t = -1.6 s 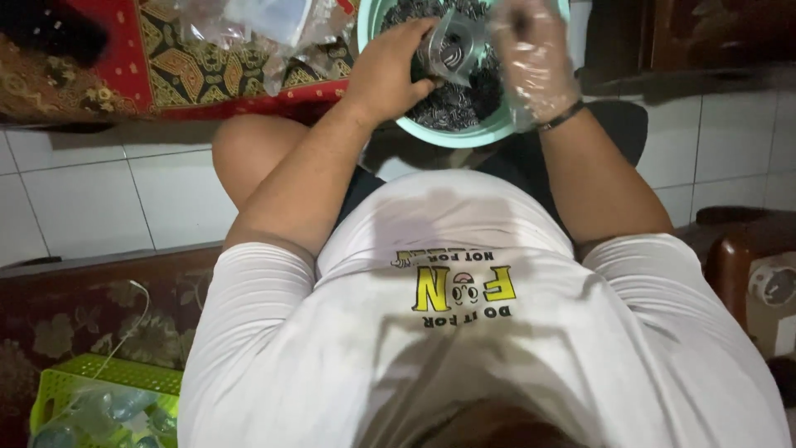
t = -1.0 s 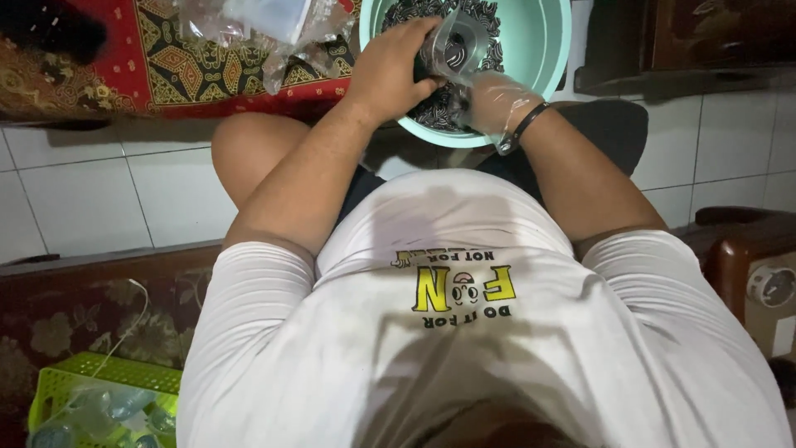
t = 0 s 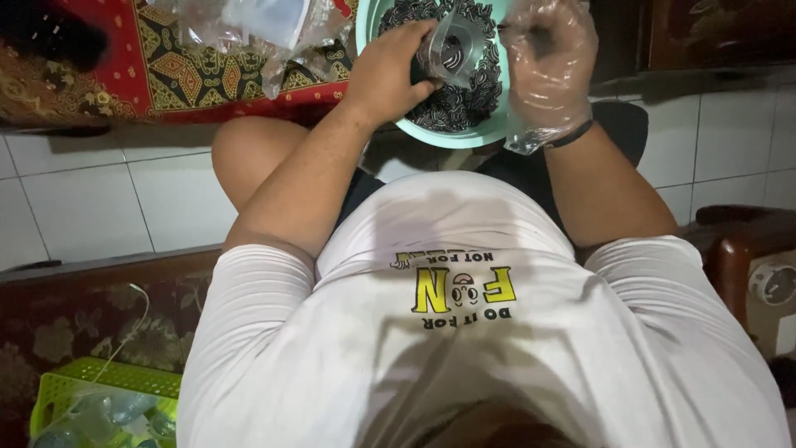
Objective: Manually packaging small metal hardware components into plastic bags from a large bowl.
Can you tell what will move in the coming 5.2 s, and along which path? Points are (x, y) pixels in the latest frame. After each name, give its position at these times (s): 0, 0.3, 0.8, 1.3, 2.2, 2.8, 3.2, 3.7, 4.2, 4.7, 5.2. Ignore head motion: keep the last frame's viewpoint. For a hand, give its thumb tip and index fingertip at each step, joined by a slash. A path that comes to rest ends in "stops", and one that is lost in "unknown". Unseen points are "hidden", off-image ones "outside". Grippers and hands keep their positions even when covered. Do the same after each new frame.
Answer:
right hand: (511, 28)/(514, 27) (502, 27)/(495, 25) (459, 100)/(472, 94) (460, 126)/(486, 122) (502, 23)/(503, 28) (498, 20)/(498, 36) (450, 115)/(442, 81) (454, 92)/(465, 97) (468, 88)/(462, 85) (459, 112)/(466, 115) (455, 119)/(467, 110)

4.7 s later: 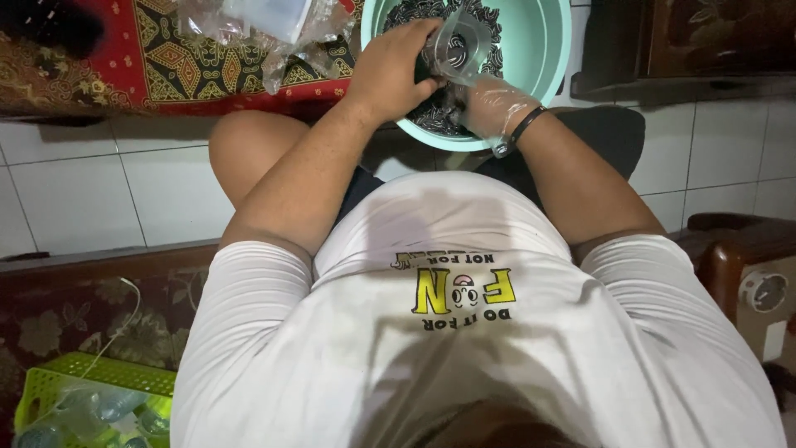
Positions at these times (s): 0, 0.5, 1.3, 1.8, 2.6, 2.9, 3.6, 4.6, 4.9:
right hand: (460, 113)/(467, 115) (456, 120)/(467, 110) (462, 109)/(472, 103) (460, 103)/(468, 103) (459, 95)/(463, 94) (469, 108)/(470, 110) (452, 109)/(457, 95) (454, 112)/(458, 95) (468, 109)/(474, 112)

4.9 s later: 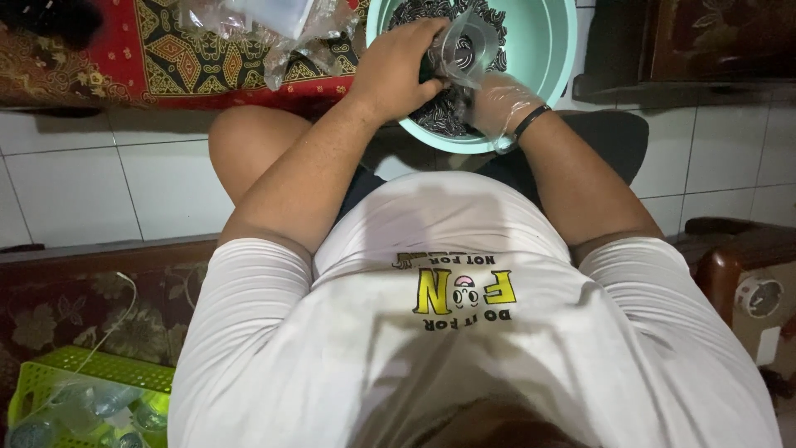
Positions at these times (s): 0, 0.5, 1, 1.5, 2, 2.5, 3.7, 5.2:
small dark striped piece: hidden (494, 63) (483, 30) hidden hidden hidden hidden hidden
right hand: (470, 109)/(477, 113) (473, 61)/(465, 56) (497, 33)/(496, 33) (499, 27)/(502, 39) (468, 78)/(471, 90) (463, 86)/(469, 78) unknown

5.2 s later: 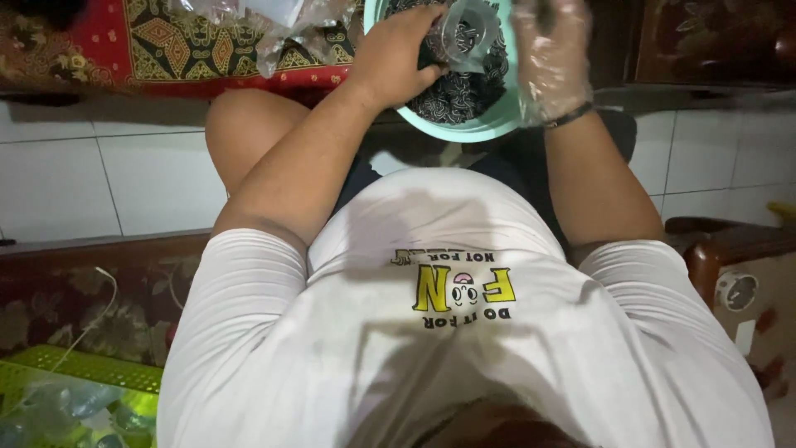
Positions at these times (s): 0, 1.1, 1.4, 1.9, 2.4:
small dark striped piece: hidden hidden (519, 32) (499, 28) (481, 26)
right hand: (512, 10)/outside (462, 94)/(472, 100) (505, 31)/(498, 32) (498, 31)/(495, 32) (488, 30)/(485, 30)

